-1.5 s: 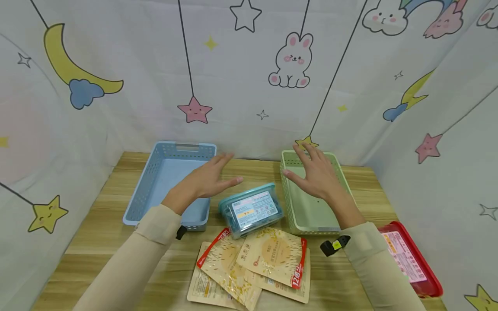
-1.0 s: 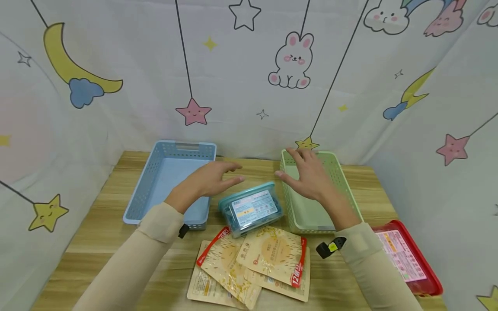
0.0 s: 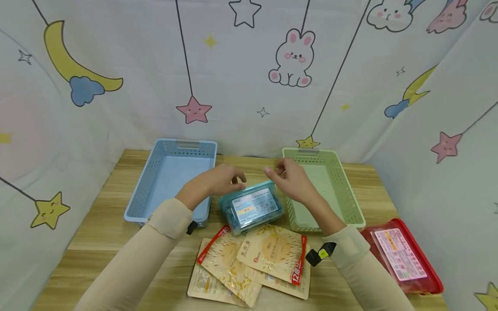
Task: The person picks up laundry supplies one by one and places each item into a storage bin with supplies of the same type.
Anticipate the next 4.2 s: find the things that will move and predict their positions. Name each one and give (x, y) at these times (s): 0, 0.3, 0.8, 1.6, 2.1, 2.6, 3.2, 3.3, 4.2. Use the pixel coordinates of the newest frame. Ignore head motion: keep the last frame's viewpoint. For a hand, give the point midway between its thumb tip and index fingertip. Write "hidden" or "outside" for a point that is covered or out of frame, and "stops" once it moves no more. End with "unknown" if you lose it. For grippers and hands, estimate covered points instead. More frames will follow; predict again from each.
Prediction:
left hand: (243, 185) (240, 190) (238, 195) (239, 196) (240, 197) (242, 194) (246, 195) (246, 196) (250, 182)
right hand: (265, 168) (263, 175) (257, 187) (252, 191) (252, 190) (252, 187) (256, 185) stops

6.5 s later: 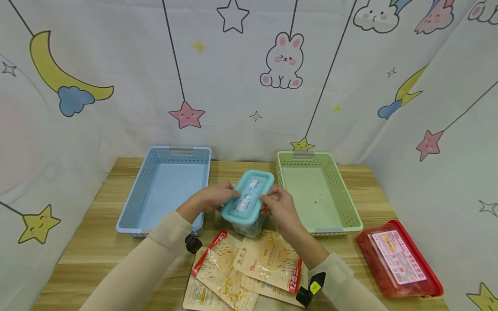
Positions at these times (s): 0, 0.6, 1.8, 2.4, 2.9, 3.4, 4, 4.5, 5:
clear plastic box with teal lid: (248, 203) (251, 196) (248, 191) (242, 182) (238, 178) (231, 170) (222, 166) (212, 165) (198, 168)
left hand: (236, 192) (237, 193) (232, 180) (228, 168) (222, 162) (216, 154) (208, 147) (199, 146) (183, 149)
right hand: (259, 195) (260, 189) (256, 180) (251, 171) (248, 166) (243, 160) (234, 156) (224, 154) (210, 158)

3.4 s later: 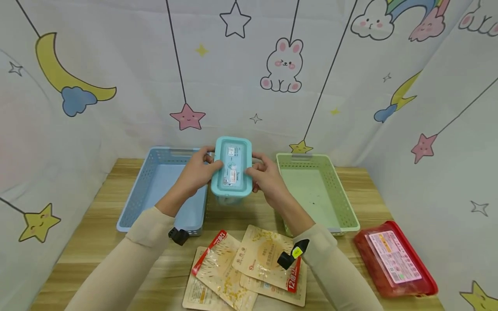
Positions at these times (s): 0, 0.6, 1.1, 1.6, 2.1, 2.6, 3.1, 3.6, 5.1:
clear plastic box with teal lid: (232, 171) (223, 166) (213, 166) (199, 169) (190, 173) (187, 177) (180, 182) (180, 182) (158, 192)
left hand: (216, 155) (210, 148) (200, 147) (185, 150) (176, 154) (174, 158) (167, 164) (166, 165) (143, 175)
right hand: (243, 161) (235, 156) (225, 155) (212, 159) (204, 163) (199, 167) (194, 174) (194, 175) (172, 185)

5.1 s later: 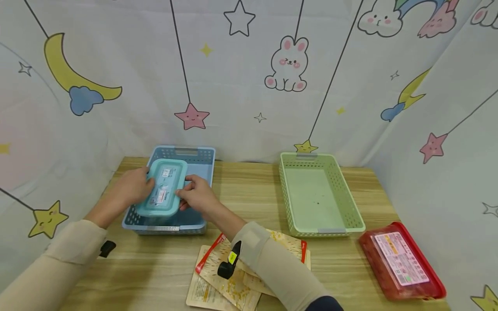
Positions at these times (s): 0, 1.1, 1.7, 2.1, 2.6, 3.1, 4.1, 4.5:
clear plastic box with teal lid: (163, 191) (152, 195) stops
left hand: (148, 174) (138, 183) (137, 179) stops
right hand: (176, 184) (163, 188) stops

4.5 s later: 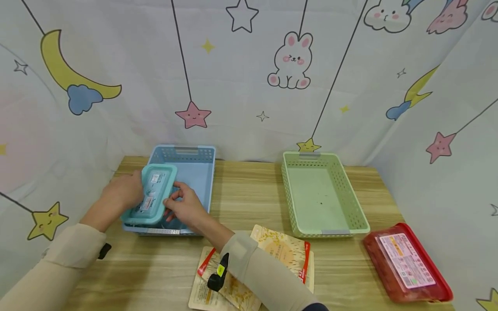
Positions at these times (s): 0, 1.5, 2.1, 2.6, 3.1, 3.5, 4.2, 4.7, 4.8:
left hand: (137, 179) (159, 164) (171, 171) unknown
right hand: (164, 190) (160, 189) (176, 187) (189, 182) (200, 177) (219, 174) (244, 170) (255, 167) (256, 167)

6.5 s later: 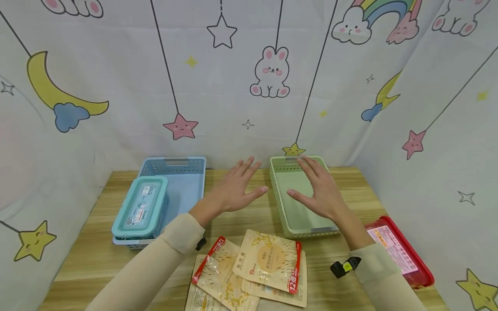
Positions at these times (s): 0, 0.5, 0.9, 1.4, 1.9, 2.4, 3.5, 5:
left hand: (259, 174) (271, 180) unknown
right hand: (288, 174) (311, 176) (330, 180) (355, 186) (373, 198) (377, 211) (383, 223) (365, 220)

